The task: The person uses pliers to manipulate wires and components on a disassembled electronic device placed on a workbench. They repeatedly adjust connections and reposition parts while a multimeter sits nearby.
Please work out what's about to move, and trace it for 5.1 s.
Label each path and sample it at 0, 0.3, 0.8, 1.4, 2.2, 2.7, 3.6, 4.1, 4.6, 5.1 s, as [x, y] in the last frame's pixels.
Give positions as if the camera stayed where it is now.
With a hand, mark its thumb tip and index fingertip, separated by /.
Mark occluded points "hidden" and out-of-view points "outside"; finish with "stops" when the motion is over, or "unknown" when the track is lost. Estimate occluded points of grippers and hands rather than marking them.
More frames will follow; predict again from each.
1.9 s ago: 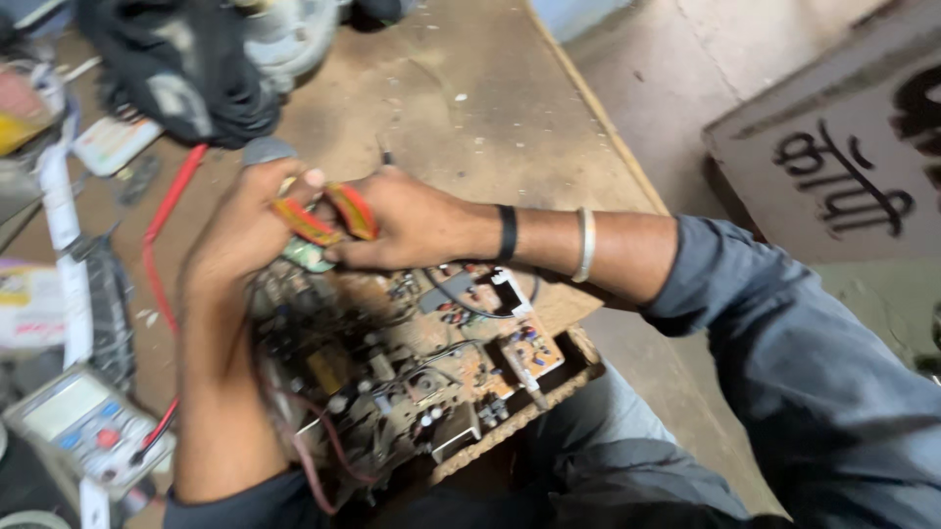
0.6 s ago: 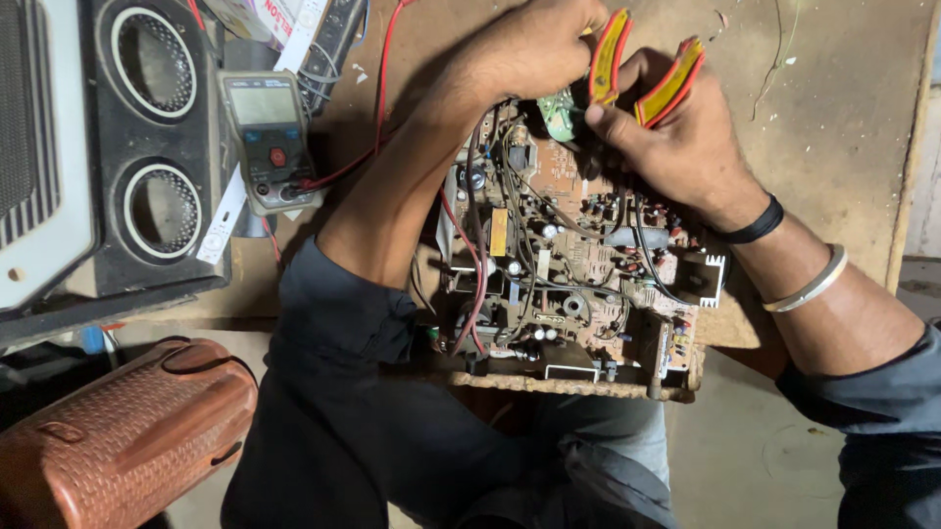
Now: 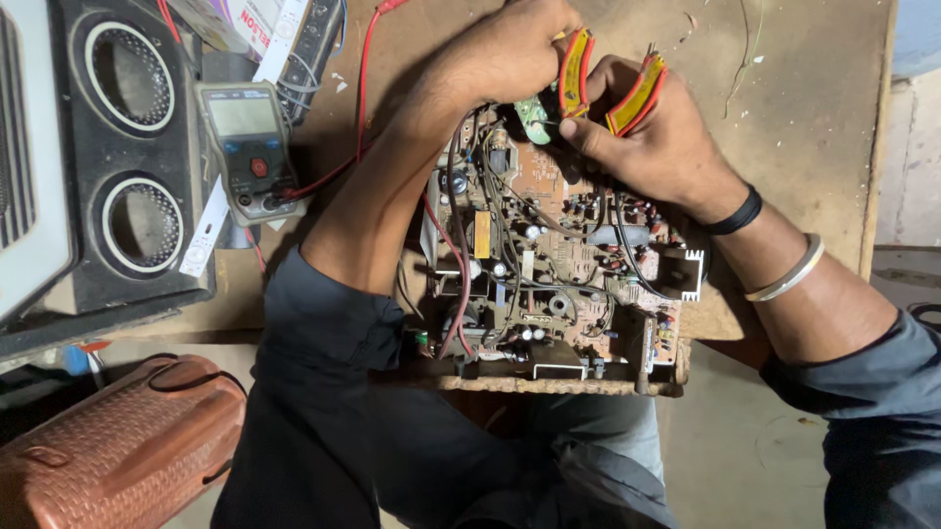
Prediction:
red and yellow pliers: [600, 100] [604, 92] [605, 90] [601, 94] [599, 61] [599, 68] [587, 95] [600, 85] [589, 94] [595, 88]
small green circuit board: [534, 119] [535, 120] [535, 116] [532, 119] [523, 89] [524, 94] [529, 114] [538, 115] [530, 112] [537, 111]
left hand: [576, 70]/[586, 77] [573, 72]/[584, 72] [580, 59]/[581, 47] [569, 62]/[577, 48] [583, 26]/[565, 49] [583, 31]/[571, 50] [564, 49]/[569, 51] [572, 49]/[569, 50] [569, 54]/[575, 53] [578, 54]/[576, 59]
right hand: [567, 131]/[587, 120] [569, 115]/[586, 103] [567, 112]/[586, 105] [565, 114]/[589, 107] [570, 95]/[586, 73] [573, 92]/[583, 75] [561, 116]/[581, 108] [570, 114]/[590, 106] [568, 115]/[589, 109] [564, 117]/[586, 113]

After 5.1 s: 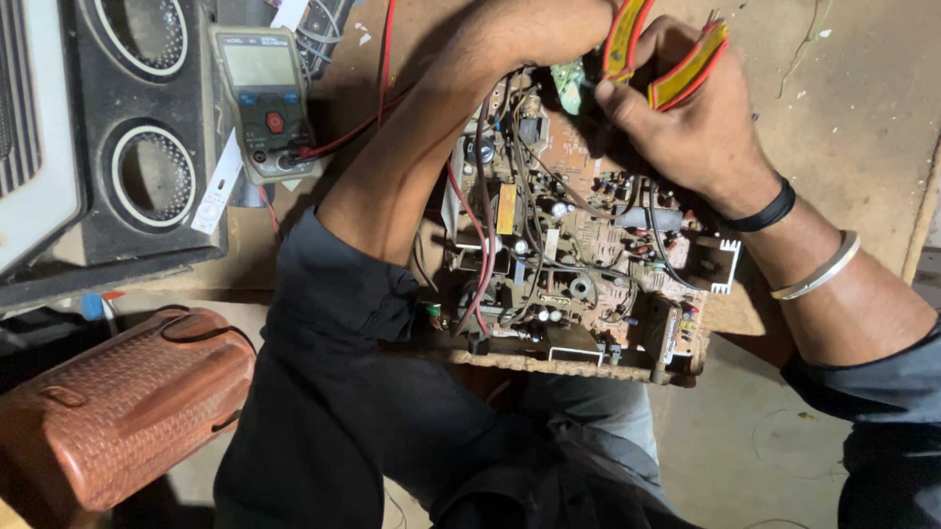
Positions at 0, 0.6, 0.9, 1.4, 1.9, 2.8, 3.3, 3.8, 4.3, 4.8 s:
left hand: [623, 24]/[619, 29] [620, 22]/[626, 22] [620, 19]/[622, 23] [623, 8]/[618, 3] [621, 14]/[629, 15] [632, 38]/[631, 40] [636, 38]/[631, 35] [624, 32]/[637, 39] [621, 35]/[632, 46] [622, 31]/[629, 39]

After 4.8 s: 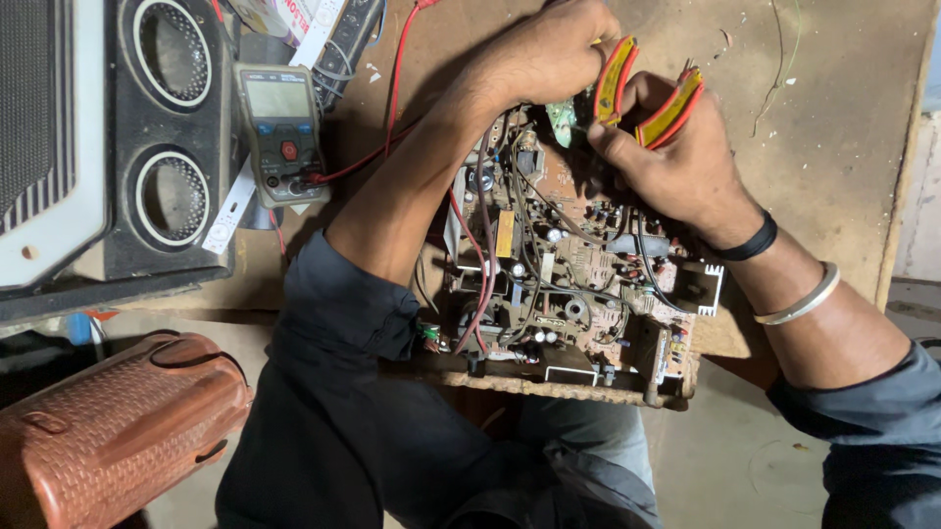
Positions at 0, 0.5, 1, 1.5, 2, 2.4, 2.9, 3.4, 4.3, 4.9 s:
red and yellow pliers: [632, 106] [648, 93] [652, 89] [634, 95] [628, 102] [629, 99] [628, 101] [626, 96] [630, 96] [633, 93]
left hand: [608, 72]/[615, 79] [600, 60]/[610, 70] [603, 54]/[618, 57] [598, 53]/[602, 40] [602, 56]/[599, 47] [605, 65]/[596, 57] [605, 63]/[600, 59] [610, 59]/[596, 57] [605, 57]/[611, 60] [605, 63]/[615, 63]
right hand: [596, 134]/[616, 125] [606, 117]/[623, 117] [619, 110]/[632, 79] [607, 119]/[618, 102] [596, 126]/[618, 113] [595, 121]/[614, 110] [594, 125]/[616, 115] [595, 126]/[614, 116] [594, 122]/[614, 120] [595, 115]/[612, 114]

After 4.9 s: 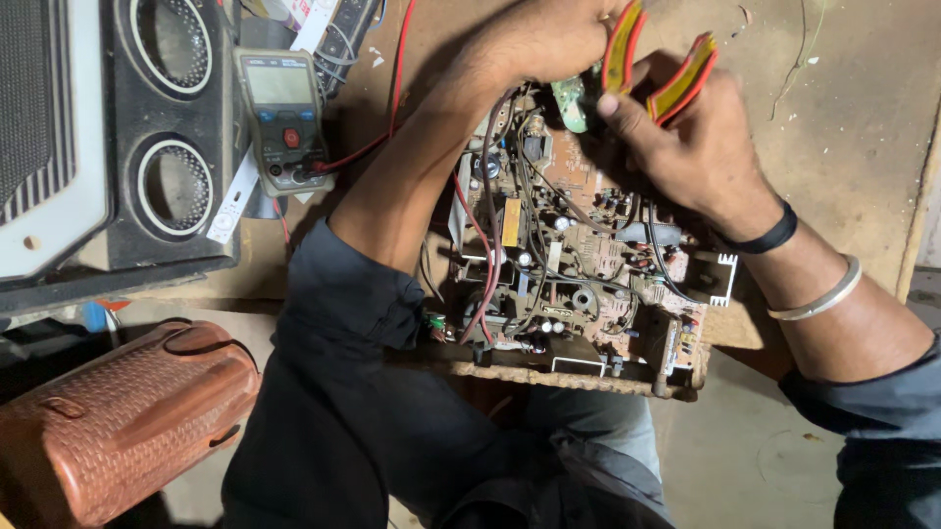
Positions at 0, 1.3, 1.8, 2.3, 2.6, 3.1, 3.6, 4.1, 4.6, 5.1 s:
red and yellow pliers: [644, 78] [636, 91] [639, 87] [641, 92] [635, 87] [634, 77] [634, 89] [616, 113] [619, 103] [627, 96]
left hand: [616, 46]/[626, 46] [624, 67]/[611, 56] [631, 73]/[620, 77] [626, 59]/[624, 66] [622, 76]/[621, 78] [636, 66]/[616, 57] [619, 66]/[617, 58] [635, 62]/[617, 62] [632, 64]/[620, 63] [624, 69]/[612, 66]
right hand: [604, 102]/[621, 100] [601, 114]/[619, 107] [599, 111]/[621, 108] [604, 118]/[627, 114] [604, 115]/[620, 114] [597, 105]/[612, 109] [603, 115]/[612, 99] [597, 138]/[632, 120] [598, 127]/[631, 113] [606, 116]/[622, 96]

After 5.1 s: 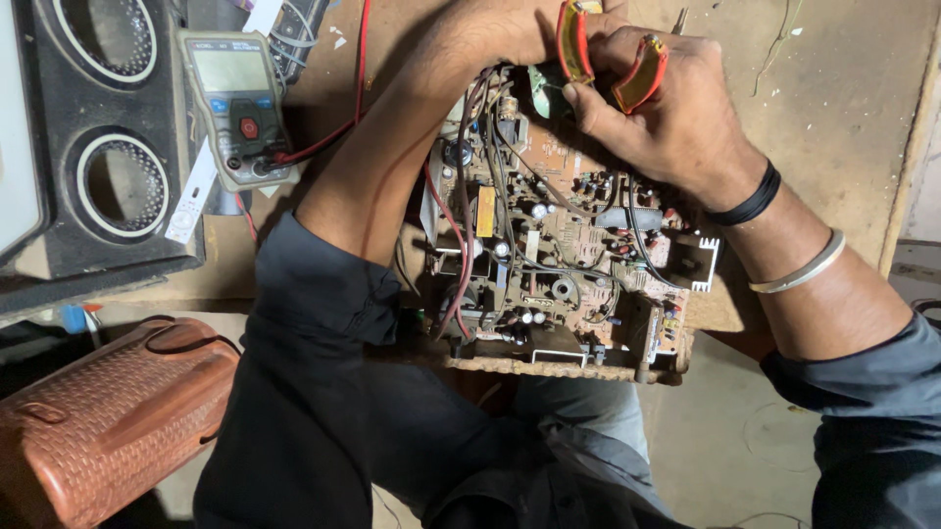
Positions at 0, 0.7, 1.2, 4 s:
red and yellow pliers: [601, 71] [622, 45] [611, 61] [689, 25]
small green circuit board: [544, 91] [551, 81] [544, 85] [567, 71]
left hand: [601, 42]/[589, 39] [610, 21]/[605, 28] [609, 9]/[602, 21] [613, 12]/[603, 23]
right hand: [580, 93]/[596, 70] [588, 79]/[611, 65] [580, 79]/[602, 67] [654, 42]/[658, 21]

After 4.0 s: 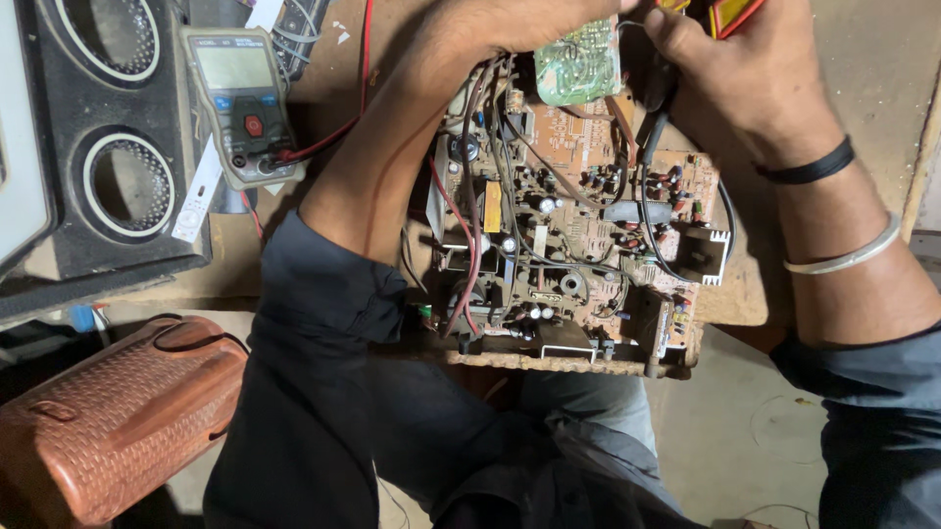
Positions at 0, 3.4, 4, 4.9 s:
red and yellow pliers: [706, 12] [721, 10] [754, 22] [693, 47]
small green circuit board: [576, 62] [570, 59] [570, 44] [552, 61]
left hand: outside/[615, 11] outside outside [598, 40]/[606, 36]
right hand: [669, 30]/[673, 8] outside/[669, 6] [682, 6]/outside [626, 55]/[632, 37]

